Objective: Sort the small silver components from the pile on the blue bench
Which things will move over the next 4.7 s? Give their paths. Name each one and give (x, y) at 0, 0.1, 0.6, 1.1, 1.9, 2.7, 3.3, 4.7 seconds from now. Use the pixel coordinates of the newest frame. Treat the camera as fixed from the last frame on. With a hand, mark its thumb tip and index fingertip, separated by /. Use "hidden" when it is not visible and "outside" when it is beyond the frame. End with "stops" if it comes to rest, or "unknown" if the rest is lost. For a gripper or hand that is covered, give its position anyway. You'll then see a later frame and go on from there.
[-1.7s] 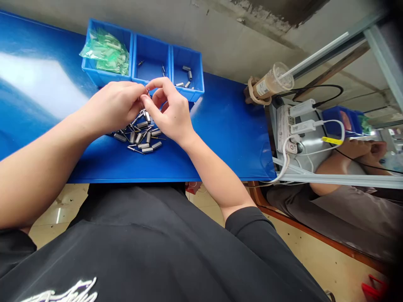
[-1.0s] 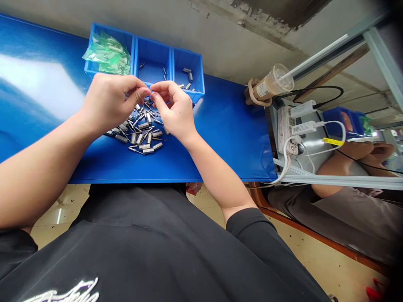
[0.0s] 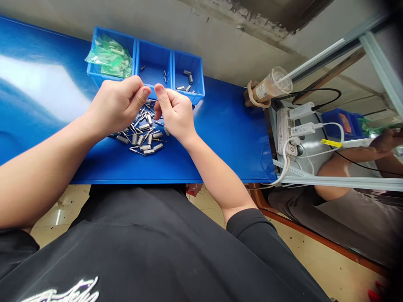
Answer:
small silver cylindrical component: hidden hidden (150, 90) (148, 92) (146, 96) (149, 100) (148, 107) (148, 110)
left hand: (148, 106)/(145, 98) (150, 104)/(145, 99) (148, 89)/(140, 98) (149, 88)/(137, 102) (144, 84)/(139, 95) (148, 96)/(142, 106) (146, 108)/(141, 115) (146, 107)/(143, 112)
right hand: (155, 80)/(154, 110) (155, 79)/(155, 113) (154, 83)/(150, 94) (156, 80)/(155, 111) (144, 94)/(145, 98) (146, 99)/(148, 106) (148, 112)/(149, 116) (151, 118)/(148, 113)

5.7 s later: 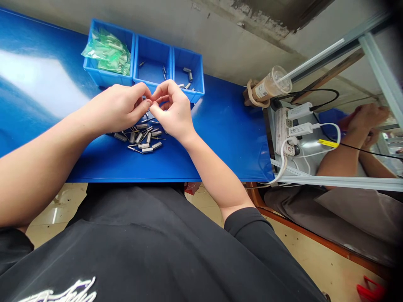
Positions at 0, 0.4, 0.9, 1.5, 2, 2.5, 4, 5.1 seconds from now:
small silver cylindrical component: (151, 102) (146, 93) (151, 90) (147, 91) (151, 92) (149, 91) (153, 93) (149, 89)
left hand: (149, 103)/(149, 100) (145, 89)/(138, 99) (151, 96)/(145, 89) (145, 83)/(134, 98) (151, 96)/(148, 93) (143, 77)/(130, 102) (156, 97)/(147, 98) (148, 90)/(141, 101)
right hand: (150, 101)/(153, 100) (141, 93)/(146, 89) (153, 85)/(148, 87) (146, 87)/(143, 96) (153, 77)/(153, 108) (140, 91)/(139, 89) (159, 76)/(152, 106) (150, 81)/(148, 101)

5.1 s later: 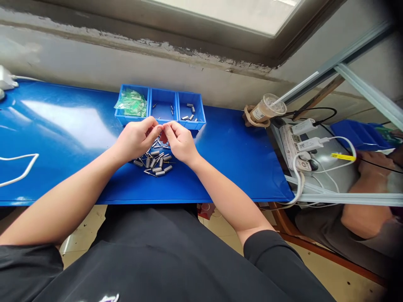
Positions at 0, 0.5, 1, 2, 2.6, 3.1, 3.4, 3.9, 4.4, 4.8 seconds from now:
small silver cylindrical component: hidden hidden hidden hidden (166, 141) (164, 130) (165, 130) (164, 129) stops
left hand: (161, 127)/(155, 134) (161, 128)/(153, 137) (159, 123)/(150, 137) (159, 127)/(149, 137) (159, 129)/(150, 138) (162, 133)/(156, 139) (165, 137)/(160, 137) (160, 131)/(158, 133) stops
right hand: (163, 122)/(161, 134) (162, 125)/(159, 131) (156, 129)/(156, 129) (183, 115)/(182, 114) (165, 149)/(160, 144) (165, 133)/(161, 128) (167, 129)/(168, 124) (165, 125)/(170, 123) (164, 126)/(167, 125) (163, 126)/(167, 125)

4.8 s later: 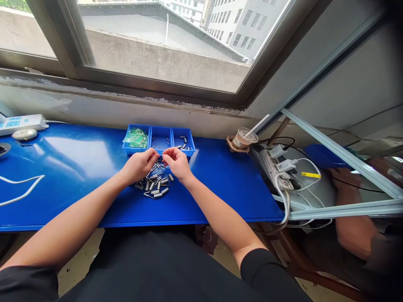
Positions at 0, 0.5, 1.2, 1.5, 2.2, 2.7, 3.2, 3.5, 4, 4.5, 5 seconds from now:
left hand: (158, 156)/(156, 159) (158, 156)/(155, 160) (158, 156)/(155, 161) (158, 158)/(155, 162) (159, 161)/(153, 165) (158, 162)/(152, 167) (157, 162)/(153, 167) stops
right hand: (161, 154)/(164, 154) (161, 155)/(163, 154) (160, 156)/(162, 156) (159, 157)/(161, 157) (159, 160)/(159, 159) (158, 160)/(158, 161) (158, 161)/(158, 161) (157, 164)/(157, 164) stops

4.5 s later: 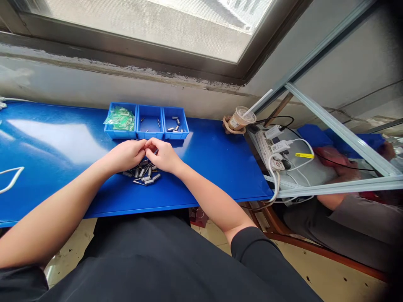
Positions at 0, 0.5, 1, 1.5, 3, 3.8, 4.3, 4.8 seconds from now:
left hand: (144, 150)/(144, 154) (144, 149)/(143, 153) (143, 143)/(144, 146) (147, 143)/(145, 144) (145, 142)/(145, 141) (146, 140)/(142, 147) stops
right hand: (146, 151)/(146, 151) (146, 148)/(145, 150) (146, 144)/(144, 142) (149, 135)/(152, 144) (146, 140)/(146, 140) (148, 133)/(152, 145) (145, 136)/(149, 145) (149, 131)/(152, 152)

